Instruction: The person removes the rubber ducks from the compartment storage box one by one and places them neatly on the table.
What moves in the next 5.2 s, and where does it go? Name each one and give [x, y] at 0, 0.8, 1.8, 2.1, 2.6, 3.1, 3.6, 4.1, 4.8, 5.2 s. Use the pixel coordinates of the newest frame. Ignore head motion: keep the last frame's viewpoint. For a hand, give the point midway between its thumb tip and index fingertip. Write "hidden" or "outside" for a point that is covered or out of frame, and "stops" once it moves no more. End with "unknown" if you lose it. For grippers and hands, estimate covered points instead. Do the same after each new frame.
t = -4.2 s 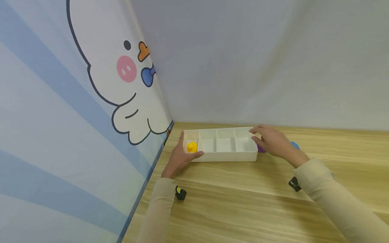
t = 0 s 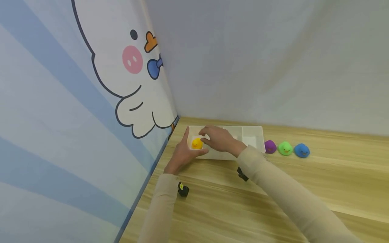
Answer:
yellow rubber duck: [197, 144] [196, 144] [196, 144] [196, 143] [196, 140] [198, 137] [209, 135] [220, 134] [234, 135] [242, 136]
right hand: [198, 137] [193, 140] [192, 142] [193, 140] [192, 137] [195, 134] [206, 133] [216, 132] [230, 132] [238, 133]

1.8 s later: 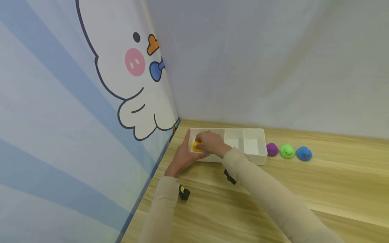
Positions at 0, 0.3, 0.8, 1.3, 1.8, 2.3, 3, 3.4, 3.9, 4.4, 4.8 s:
yellow rubber duck: [198, 146] [197, 145] [197, 143] [200, 139] [211, 137] [221, 136] [235, 137] [244, 138] [255, 139] [263, 140] [274, 141]
right hand: [194, 144] [194, 142] [194, 140] [197, 137] [208, 135] [218, 134] [232, 134] [240, 135] [251, 135] [259, 136] [269, 138]

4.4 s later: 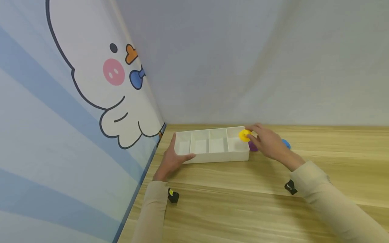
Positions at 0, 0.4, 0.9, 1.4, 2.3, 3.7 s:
yellow rubber duck: [245, 136] [255, 136] [267, 137] [279, 137] [297, 140] [299, 146]
right hand: [241, 132] [250, 133] [261, 133] [272, 134] [290, 136] [292, 143]

